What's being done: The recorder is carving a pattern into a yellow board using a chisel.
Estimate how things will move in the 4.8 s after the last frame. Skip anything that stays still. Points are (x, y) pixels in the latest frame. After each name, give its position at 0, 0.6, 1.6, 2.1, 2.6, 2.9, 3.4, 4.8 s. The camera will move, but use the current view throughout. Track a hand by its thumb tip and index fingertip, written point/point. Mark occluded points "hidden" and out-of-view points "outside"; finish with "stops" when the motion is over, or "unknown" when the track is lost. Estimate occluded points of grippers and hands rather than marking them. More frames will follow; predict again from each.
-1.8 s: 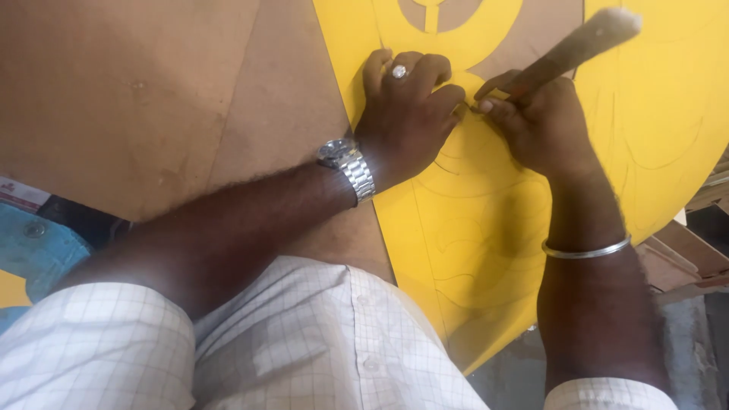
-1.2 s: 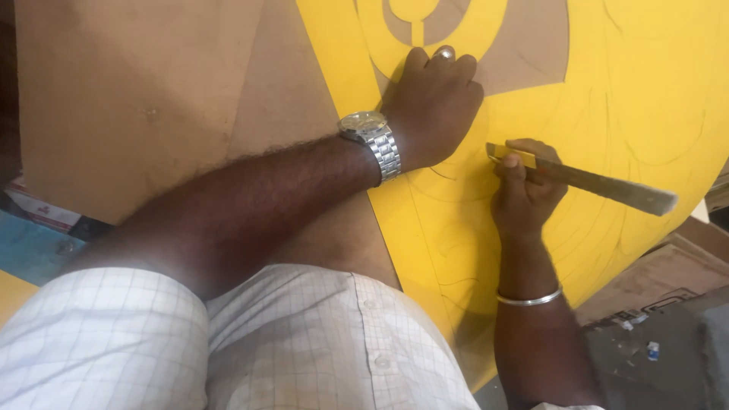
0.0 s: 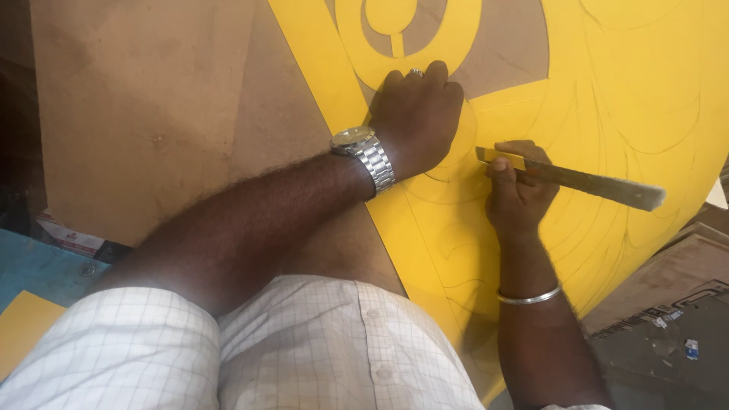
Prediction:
flat metal chisel with yellow grip: (569, 178) (569, 177) (555, 184) (543, 228) (535, 217) (500, 205) (497, 206) (494, 204)
left hand: (439, 116)/(440, 110) (445, 114)/(440, 110) (437, 117)/(449, 89) (421, 158)/(442, 114) (414, 169)/(428, 120) (408, 169)/(423, 122) (407, 171)/(421, 125) (406, 173)/(417, 129)
right hand: (497, 156)/(499, 148) (497, 158)/(500, 149) (489, 159)/(492, 152) (492, 180)/(498, 173) (491, 176)/(485, 180) (456, 170)/(450, 168) (453, 172)/(440, 175) (449, 170)/(434, 173)

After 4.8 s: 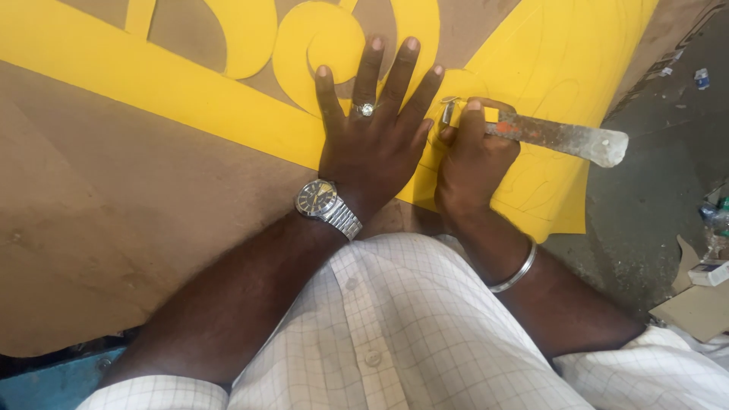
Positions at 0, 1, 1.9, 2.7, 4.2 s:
flat metal chisel with yellow grip: (535, 131) (537, 138) (537, 145) (533, 146) (539, 134)
left hand: (428, 124)/(429, 72) (426, 123)/(434, 70) (418, 118)/(436, 74) (410, 116)/(436, 74) (407, 118)/(438, 74)

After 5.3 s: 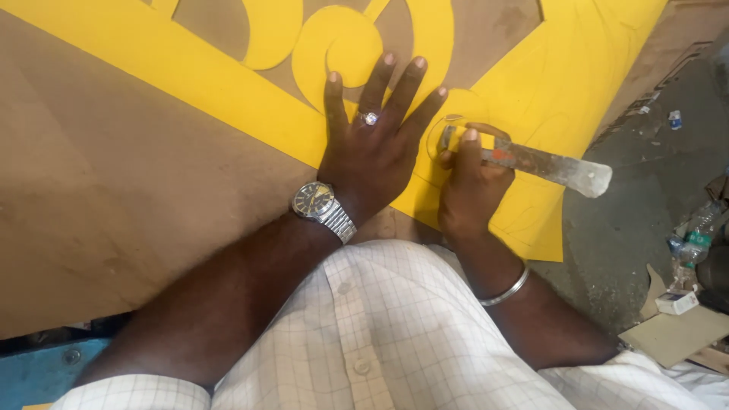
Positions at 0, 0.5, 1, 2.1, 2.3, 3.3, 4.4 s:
flat metal chisel with yellow grip: (526, 159) (523, 171) (551, 169) (555, 152) (551, 160) (520, 209) (521, 171)
small yellow crescent offcut: hidden hidden (455, 153) (315, 202) (320, 219) (296, 220) hidden
left hand: (406, 128)/(436, 88) (413, 133)/(441, 110) (425, 149)/(420, 150) (313, 209)/(313, 194) (345, 187)/(343, 164) (405, 158)/(429, 106) (419, 170)/(438, 125)
right hand: (469, 133)/(463, 129) (466, 144)/(466, 135) (490, 168)/(487, 159) (510, 157)/(501, 150) (492, 163)/(489, 152) (463, 177)/(464, 163) (479, 142)/(473, 139)

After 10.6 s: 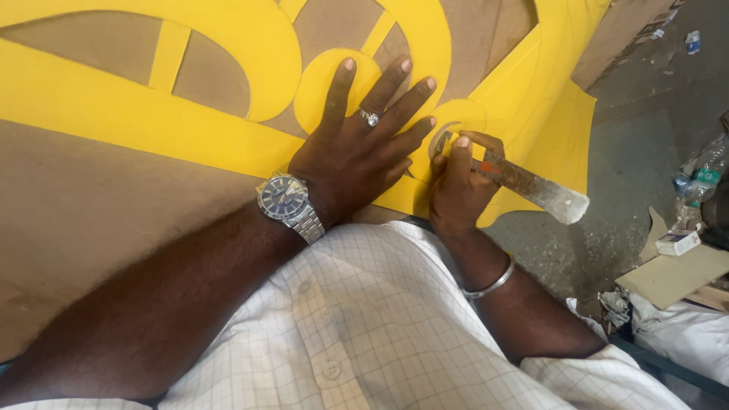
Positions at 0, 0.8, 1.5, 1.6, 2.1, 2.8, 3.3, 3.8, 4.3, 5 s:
flat metal chisel with yellow grip: (514, 178) (518, 176) (513, 168) (512, 176) (524, 175) (514, 171) (480, 203) (532, 202) (487, 216) (577, 230)
left hand: (412, 163)/(422, 122) (408, 165)/(423, 124) (407, 160)/(419, 122) (404, 164)/(420, 122) (404, 163)/(419, 124) (404, 162)/(417, 124) (402, 170)/(416, 125) (400, 169)/(422, 122) (401, 171)/(430, 124) (391, 127)/(428, 70)
right hand: (465, 140)/(465, 135) (471, 142)/(471, 135) (460, 142)/(457, 140) (461, 145)/(461, 141) (476, 141)/(474, 136) (467, 141)/(466, 138) (427, 171)/(428, 163) (481, 166)/(486, 154) (467, 175)/(467, 153) (533, 200)/(536, 163)

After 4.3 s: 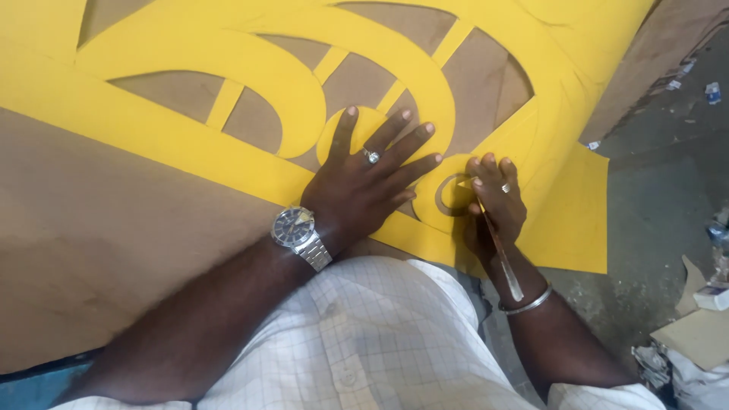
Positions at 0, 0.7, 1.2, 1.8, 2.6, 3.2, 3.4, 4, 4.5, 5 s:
flat metal chisel with yellow grip: (497, 241) (578, 253) (572, 214) (568, 214) (576, 210) (572, 209) (573, 209) (577, 212) (574, 212) (571, 210)
large yellow board with cut scroll pattern: (421, 148) (421, 148) (421, 148) (435, 108) (428, 101) (423, 97) stops
left hand: (413, 197)/(438, 154) (401, 156)/(433, 106) (380, 186)/(355, 141) (320, 180)/(338, 192) (396, 210)/(396, 203) (394, 231)/(396, 240) (389, 237)/(392, 247) (416, 198)/(438, 204) (381, 176)/(404, 178) (373, 164)/(428, 173)
right hand: (476, 202)/(476, 182) (534, 223)/(534, 188) (541, 198)/(548, 160) (534, 195)/(541, 158) (545, 194)/(544, 159) (539, 190)/(539, 156) (538, 191)/(539, 154) (541, 194)/(546, 153) (537, 193)/(541, 153) (533, 192)/(536, 153)

